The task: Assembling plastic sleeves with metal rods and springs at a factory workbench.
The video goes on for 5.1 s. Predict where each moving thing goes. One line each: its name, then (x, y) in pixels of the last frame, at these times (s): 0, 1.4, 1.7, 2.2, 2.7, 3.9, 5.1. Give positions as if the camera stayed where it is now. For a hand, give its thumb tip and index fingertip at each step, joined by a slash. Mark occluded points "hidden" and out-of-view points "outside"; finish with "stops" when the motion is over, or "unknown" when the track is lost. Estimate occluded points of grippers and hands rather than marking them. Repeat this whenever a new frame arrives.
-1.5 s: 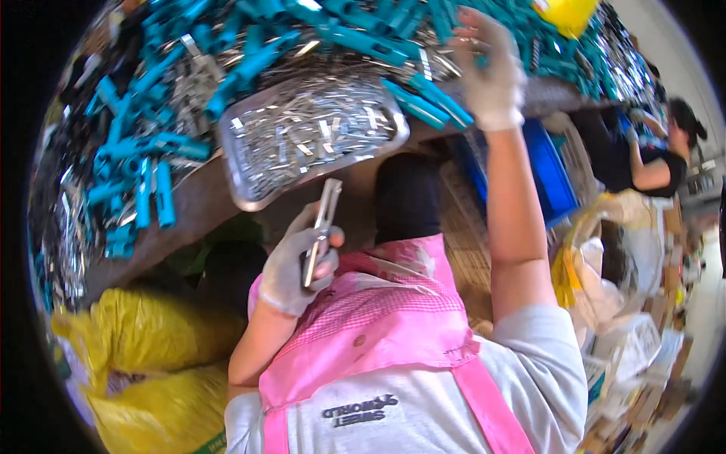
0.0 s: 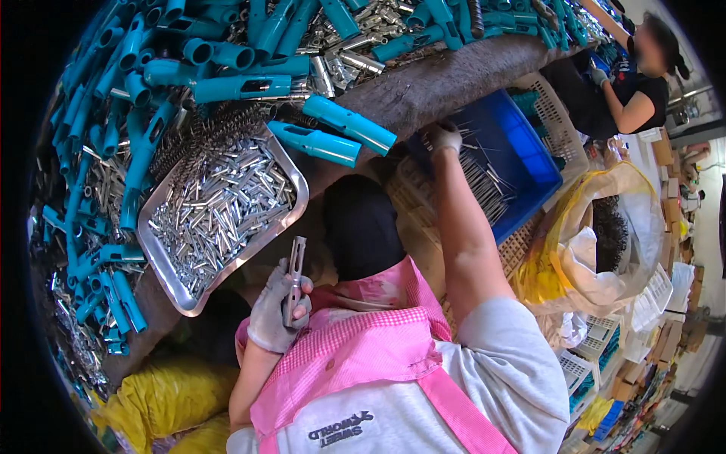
slotted metal tube: (295, 281) (240, 345) (264, 344) (276, 345) (284, 343) (286, 342) (226, 344)
thin metal rod: hidden (276, 280) (297, 290) (306, 306) (314, 306) hidden hidden
long coil spring: hidden (353, 311) hidden hidden hidden hidden (215, 296)
left hand: (283, 277)/(289, 260) (229, 352)/(236, 319) (256, 351)/(266, 327) (271, 352)/(283, 327) (282, 348)/(297, 325) (274, 346)/(285, 328) (215, 345)/(220, 330)
right hand: (425, 121)/(429, 120) (302, 277)/(294, 263) (309, 287)/(297, 280) (313, 305)/(304, 300) (314, 321)/(309, 311) (299, 303)/(295, 301) (205, 272)/(194, 257)

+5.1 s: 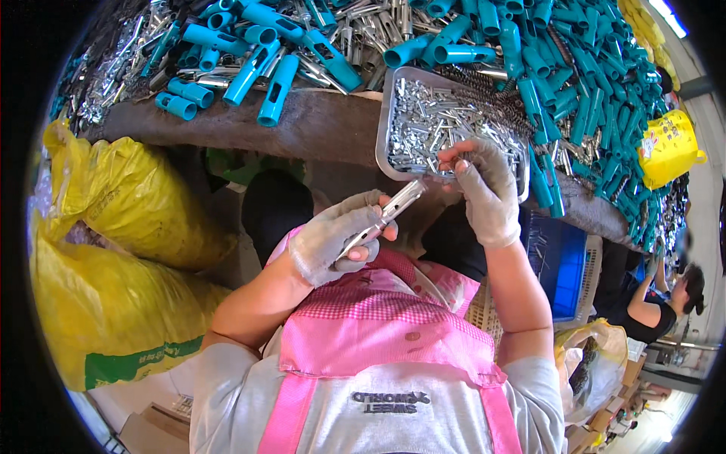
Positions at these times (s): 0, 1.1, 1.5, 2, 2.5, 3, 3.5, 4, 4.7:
slotted metal tube: (382, 218) (431, 230) (402, 243) (379, 254) (376, 258) (368, 269) (356, 274) (395, 265) (376, 205)
long coil spring: (431, 182) (475, 208) (443, 228) hidden hidden hidden hidden hidden hidden
teal slotted plastic sleeve: (539, 177) (554, 210) (490, 224) (472, 231) (443, 244) (420, 260) (401, 267) (384, 268) (374, 207)
left hand: (375, 209)/(388, 204) (429, 225)/(434, 218) (402, 241)/(409, 232) (377, 249)/(386, 246) (377, 257)/(385, 247) (387, 242)/(399, 256) (385, 242)/(392, 261) (387, 257)/(395, 256) (354, 211)/(373, 214)
right hand: (459, 164)/(457, 147) (560, 206)/(562, 187) (504, 229)/(502, 207) (487, 232)/(485, 212) (471, 273)/(454, 223) (445, 240)/(440, 245) (431, 242)/(424, 250) (407, 232)/(401, 236) (400, 215)/(396, 204)

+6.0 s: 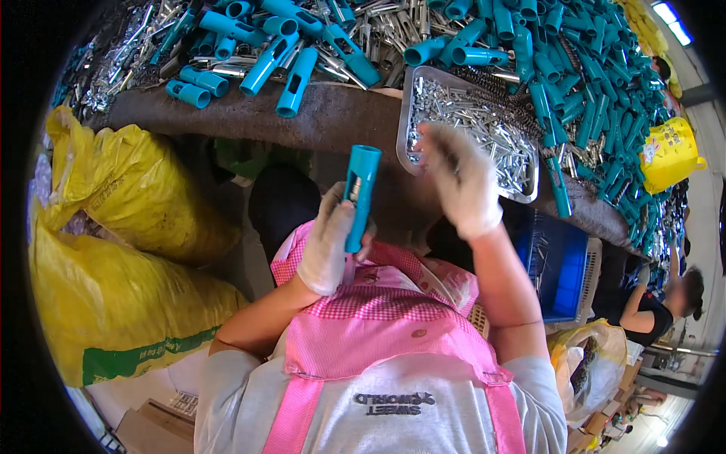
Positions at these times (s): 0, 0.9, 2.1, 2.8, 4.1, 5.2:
slotted metal tube: (351, 259) (370, 250) (365, 247) (364, 268) hidden hidden
teal slotted plastic sleeve: (358, 199) (392, 179) (377, 166) (392, 194) (252, 173) (370, 210)
black grip sleeve: hidden hidden hidden hidden (216, 4) (416, 203)
left hand: (344, 202)/(363, 191) (375, 174)/(396, 178) (357, 157)/(394, 148) (372, 175)/(413, 200) (250, 182)/(260, 173) (377, 228)/(371, 197)
right hand: (429, 150)/(425, 131) (407, 191)/(408, 186) (442, 153)/(440, 144) (408, 204)/(408, 201) outside (428, 226)/(427, 172)

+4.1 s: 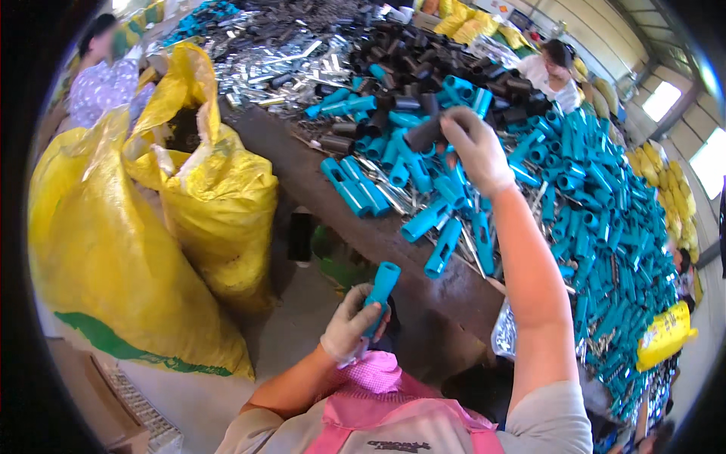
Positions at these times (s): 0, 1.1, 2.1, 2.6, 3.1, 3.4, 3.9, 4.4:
teal slotted plastic sleeve: (379, 297) (459, 366) (457, 352) (468, 350) (468, 350) (465, 347) (493, 300) (505, 271)
black grip sleeve: (425, 133) (490, 370) (460, 351) (470, 349) (471, 349) (469, 346) (512, 288) (520, 255)
left hand: (378, 307)/(381, 299) (456, 378)/(465, 358) (462, 373)/(458, 347) (468, 369)/(470, 346) (473, 373)/(467, 348) (472, 369)/(467, 343) (512, 315)/(505, 284) (520, 284)/(507, 271)
right hand: (442, 123)/(441, 127) (491, 386)/(505, 352) (541, 292)/(549, 278) (559, 279)/(560, 276) (546, 293)/(550, 286) (562, 283)/(561, 280) (541, 304)/(538, 297) (537, 321)/(539, 313)

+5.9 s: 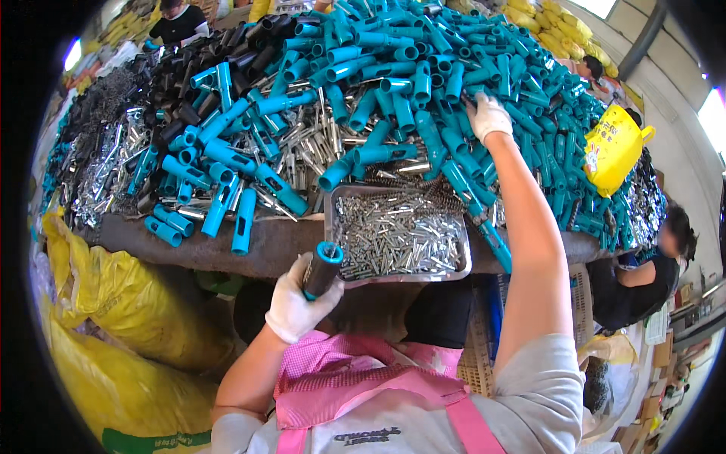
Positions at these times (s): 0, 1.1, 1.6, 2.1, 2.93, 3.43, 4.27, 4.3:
slotted metal tube: hidden hidden hidden hidden hidden (265, 344) (274, 225) (275, 226)
teal slotted plastic sleeve: (321, 270) hidden hidden (318, 350) hidden hidden (299, 256) (298, 254)
black grip sleeve: (322, 270) (353, 376) (328, 335) (329, 338) (325, 334) (338, 340) (338, 306) (339, 304)
teal pistol-grip handle: (476, 100) (393, 356) (382, 324) (391, 322) (372, 315) (403, 329) (373, 342) (376, 339)
left hand: (340, 287)/(326, 269) (347, 396)/(368, 380) (320, 346)/(317, 328) (334, 350)/(326, 329) (335, 351)/(325, 326) (330, 351)/(332, 327) (312, 249)/(305, 237) (313, 247)/(308, 236)
right hand: (468, 109)/(477, 96) (400, 353)/(386, 350) (404, 322)/(382, 296) (403, 302)/(381, 292) (420, 341)/(380, 321) (407, 288)/(390, 261) (371, 358)/(352, 319) (377, 360)/(356, 319)

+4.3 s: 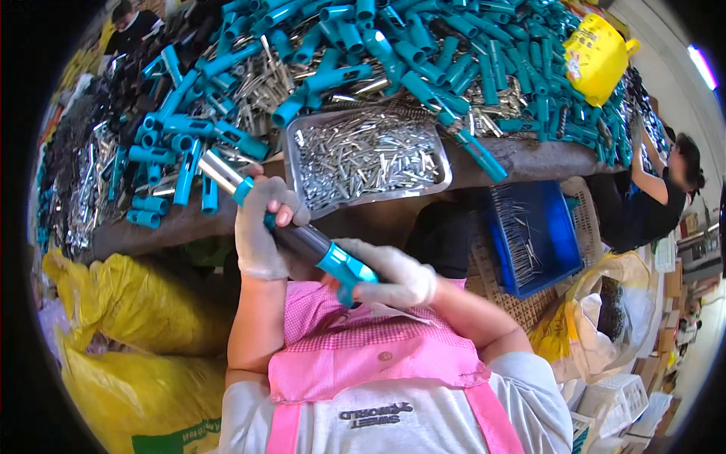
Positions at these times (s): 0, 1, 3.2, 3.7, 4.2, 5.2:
slotted metal tube: (221, 171) (370, 249) (342, 267) (344, 268) (287, 238) hidden
teal slotted plastic sleeve: (250, 194) (337, 268) hidden hidden (274, 278) hidden
black grip sleeve: (303, 239) hidden (250, 282) (256, 290) hidden hidden
teal pistol-grip handle: (349, 274) (270, 288) (205, 287) (211, 293) (239, 315) (392, 296)
left hand: (263, 183)/(259, 175) (356, 274)/(367, 254) (320, 282)/(319, 259) (324, 284)/(320, 264) (287, 273)/(281, 257) (379, 290)/(378, 293)
right hand: (356, 298)/(328, 255) (427, 218)/(412, 216) (359, 261)/(351, 258) (363, 255)/(356, 259) (348, 298)/(336, 256) (383, 302)/(382, 280)

